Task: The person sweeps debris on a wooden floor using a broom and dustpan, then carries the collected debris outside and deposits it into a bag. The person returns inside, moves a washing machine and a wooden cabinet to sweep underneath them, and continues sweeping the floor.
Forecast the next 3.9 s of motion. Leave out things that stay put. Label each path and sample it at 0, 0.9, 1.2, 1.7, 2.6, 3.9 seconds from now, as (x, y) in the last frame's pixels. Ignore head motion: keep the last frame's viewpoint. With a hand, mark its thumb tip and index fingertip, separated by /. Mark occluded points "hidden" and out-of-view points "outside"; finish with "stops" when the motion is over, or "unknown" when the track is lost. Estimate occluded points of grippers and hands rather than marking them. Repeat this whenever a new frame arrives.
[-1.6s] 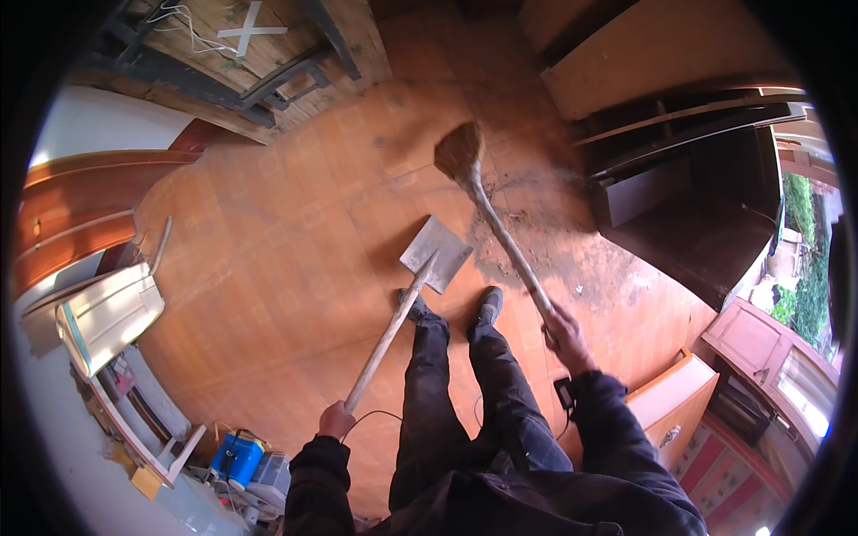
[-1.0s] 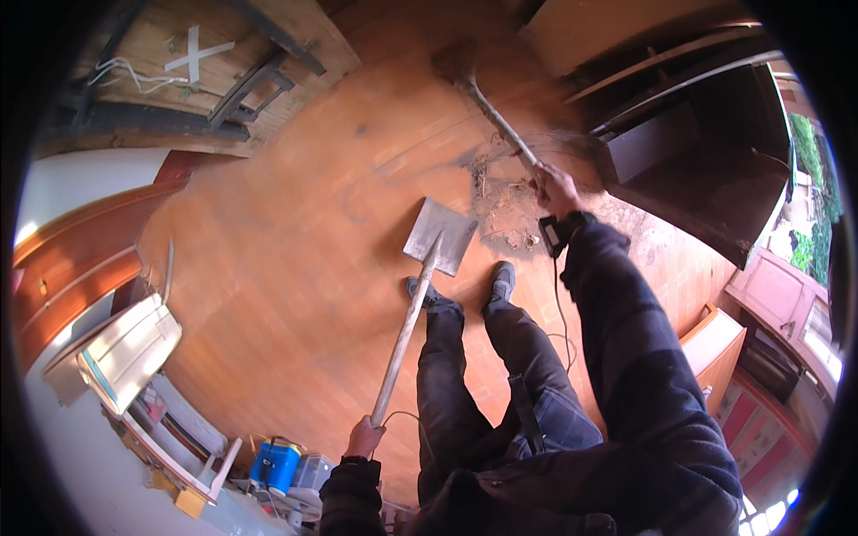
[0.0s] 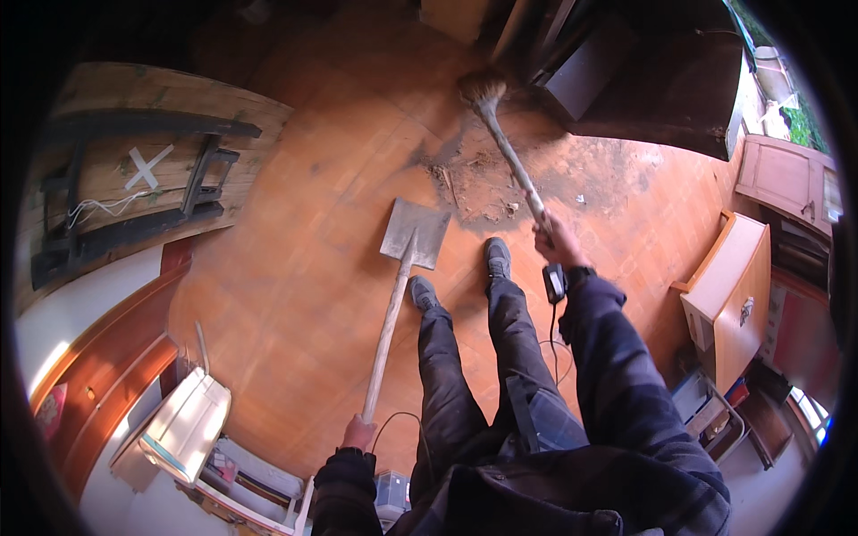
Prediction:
straw broom with wrapped handle: (504, 145) (499, 198) (519, 201) (520, 219) (509, 282) (503, 260)
metal shovel with wooden handle: (399, 284) (392, 286) (393, 282) (387, 278) (363, 257) (364, 257)
left hand: (376, 426)/(365, 422) (354, 412)/(344, 408) (353, 408)/(343, 403) (332, 401)/(322, 393) (272, 346)/(270, 338) (283, 359)/(277, 352)
right hand: (545, 210)/(538, 224) (584, 261)/(567, 243) (614, 285)/(604, 262) (577, 305)/(573, 283) (479, 346)/(478, 340) (505, 343)/(511, 325)

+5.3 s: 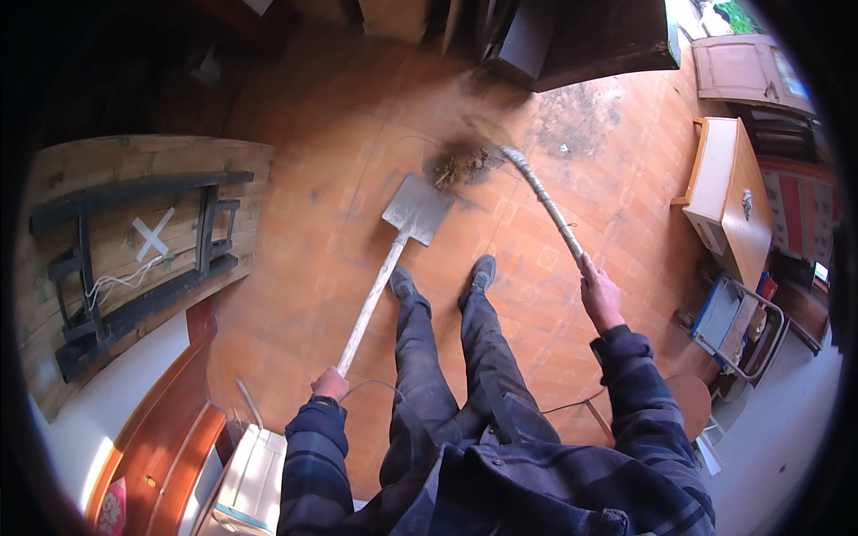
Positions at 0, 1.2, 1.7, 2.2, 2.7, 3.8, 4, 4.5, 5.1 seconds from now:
straw broom with wrapped handle: (534, 181) (471, 209) (493, 225) (456, 249) (474, 190) (501, 273) (539, 283) (659, 247) (725, 177)
metal shovel with wooden handle: (391, 260) (393, 270) (395, 268) (384, 278) (394, 280) (403, 276) (421, 278) (552, 216) (664, 130)
pile of dirt and debris: (459, 166) (421, 191) (415, 208) (415, 217) (418, 217) (417, 223) (435, 220) (555, 175) (649, 118)
left hand: (341, 381)/(335, 376) (359, 382)/(351, 375) (358, 381)/(351, 373) (337, 388)/(330, 380) (360, 397)/(352, 391) (367, 383)/(359, 379) (373, 388)/(364, 386) (489, 301)/(474, 291) (634, 157)/(624, 154)
right hand: (586, 281)/(586, 255) (538, 294)/(531, 261) (586, 311)/(574, 284) (476, 335)/(472, 314) (542, 267)/(533, 242) (542, 347)/(540, 326) (569, 367)/(570, 346) (662, 341)/(664, 320) (734, 266)/(734, 245)

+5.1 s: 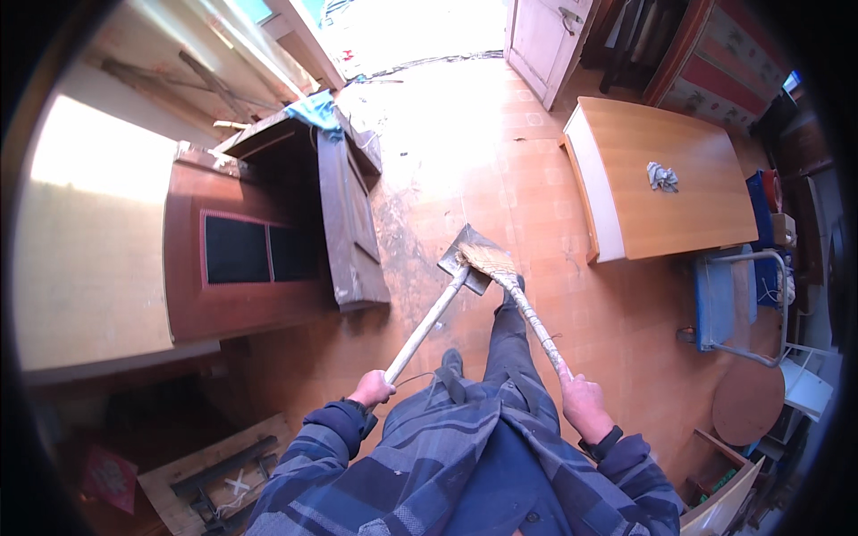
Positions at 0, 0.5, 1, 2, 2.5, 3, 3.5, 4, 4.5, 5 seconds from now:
straw broom with wrapped handle: (519, 297) (504, 154) (465, 60) outside outside outside outside outside outside (550, 1)
metal shovel with wooden handle: (440, 306) (432, 205) (416, 113) (409, 28) (408, 11) outside outside outside outside outside
pile of dirt and debris: (465, 257) (435, 184) (425, 123) (414, 46) (430, 30) (443, 20) (472, 17) (494, 20) (507, 14) (523, 12)
left hand: (395, 388)/(389, 389) (412, 301)/(407, 303) (407, 181)/(402, 185) (408, 48)/(404, 53) (392, 28)/(388, 31) outside/(398, 1) outside outside outside outside
right hand: (571, 389)/(566, 363) (586, 213)/(572, 193) (544, 79)/(536, 71) outside outside outside outside (506, 14)/(511, 21) (519, 25)/(520, 33) outside

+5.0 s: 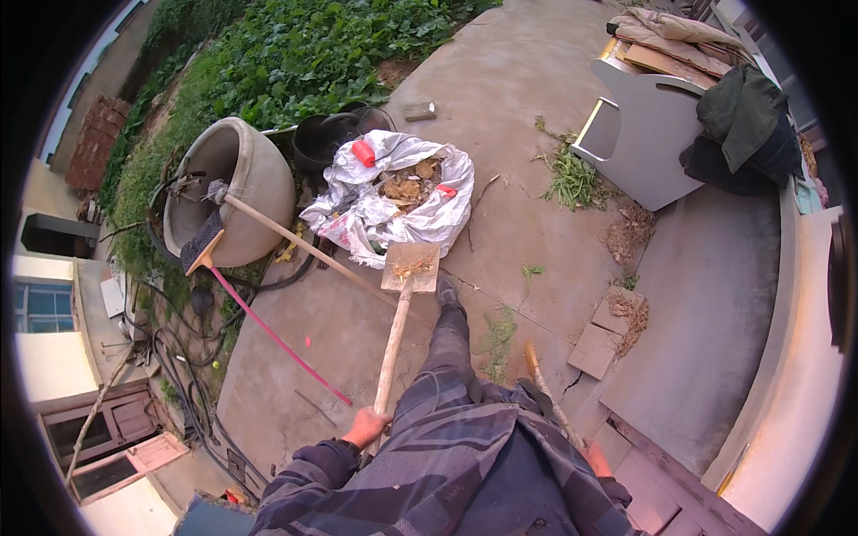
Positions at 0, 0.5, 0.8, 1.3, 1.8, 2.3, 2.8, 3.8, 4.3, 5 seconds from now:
straw broom with wrapped handle: (550, 395) (527, 252) (473, 175) (463, 158) (477, 156) (462, 139) (499, 190) (388, 369) (352, 425) outside
metal shovel with wooden handle: (399, 319) (392, 237) (398, 224) (416, 215) (417, 215) (423, 230) (447, 315) (507, 462) (509, 513) outside
pile of dirt and debris: (412, 268) (409, 223) (402, 220) (414, 193) (412, 186) (412, 186) (412, 186) hidden hidden hidden
left hand: (389, 417)/(384, 421) (376, 332)/(371, 337) (393, 312)/(387, 318) (427, 285)/(422, 294) (438, 287)/(433, 295) (469, 319)/(464, 330) (534, 392)/(533, 400) (565, 418)/(573, 417) (532, 469)/(545, 464) (517, 524)/(527, 514)
right hand: (575, 449)/(578, 445) (599, 332)/(600, 316) (596, 238)/(588, 215) (567, 185)/(552, 171) (580, 171)/(564, 158) (553, 150)/(541, 140) (566, 142)/(553, 140) (377, 273)/(366, 256) (303, 416)/(294, 415) (337, 520)/(328, 518)

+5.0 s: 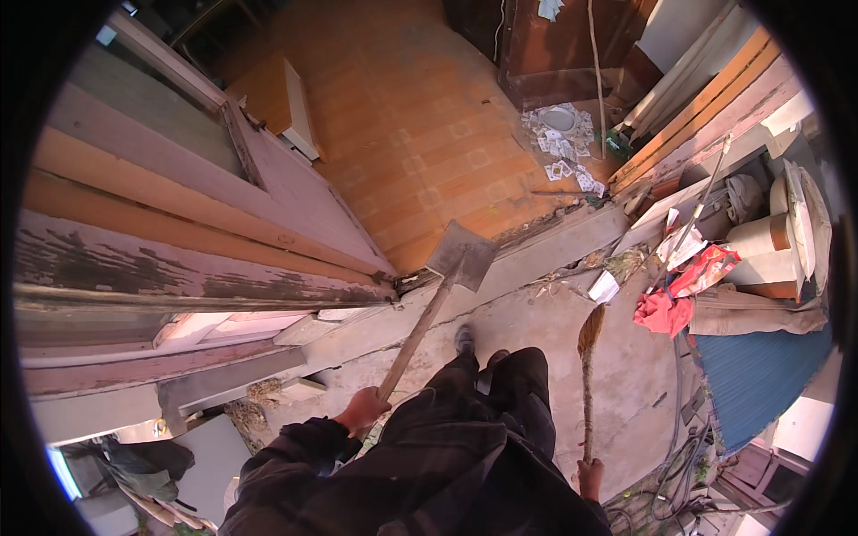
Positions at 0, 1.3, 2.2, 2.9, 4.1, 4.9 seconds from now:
straw broom with wrapped handle: (587, 375) (569, 202) (470, 41) (416, 2) outside outside
metal shovel with wooden handle: (432, 310) (387, 150) (345, 90) (337, 68) outside outside
left hand: (390, 407)/(379, 403) (386, 208)/(378, 217) (348, 92)/(340, 103) (325, 63)/(319, 73) outside outside
right hand: (581, 461)/(586, 465) (647, 236)/(655, 239) (512, 44)/(525, 49) outside outside outside

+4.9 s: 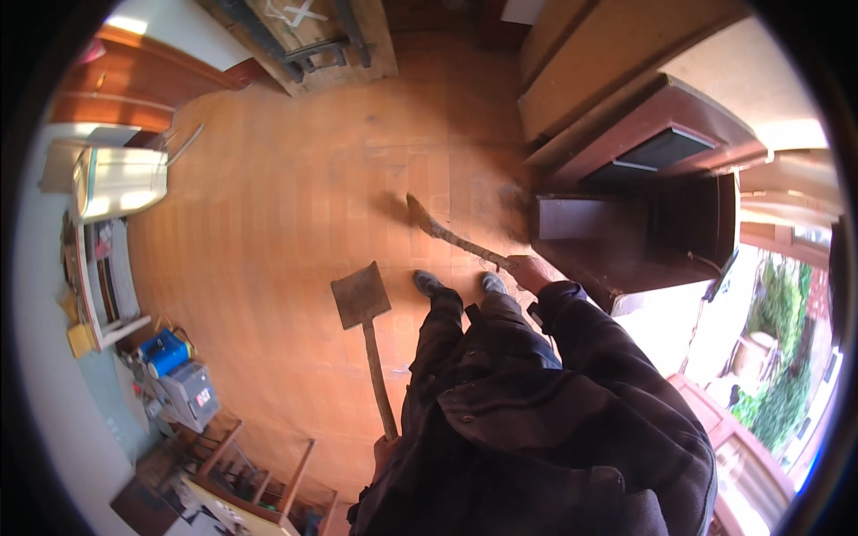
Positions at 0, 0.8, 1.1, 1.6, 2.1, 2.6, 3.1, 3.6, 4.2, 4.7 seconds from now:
straw broom with wrapped handle: (453, 239) (528, 247) (537, 252) (556, 276) (567, 279) (569, 282) (572, 283) (554, 292) hidden hidden
metal shovel with wooden handle: (371, 346) (410, 281) (439, 243) (522, 121) (573, 95) (583, 98) (607, 113) (610, 142) stops
left hand: (401, 437)/(398, 441) (358, 348)/(352, 342) (396, 257)/(394, 254) (527, 174)/(520, 167) (562, 166)/(556, 158) (571, 155)/(567, 146) (584, 181)/(583, 178) (399, 312)/(395, 308) (385, 386)/(383, 383) (373, 367)/(370, 366)
right hand: (510, 266)/(512, 270) (561, 282)/(559, 287) (562, 303)/(559, 305) (570, 329)/(567, 330) (570, 335)/(568, 332) (573, 334)/(568, 334) (576, 338)/(573, 338) (586, 327)/(594, 328) (577, 258)/(582, 249) (491, 186)/(503, 185)

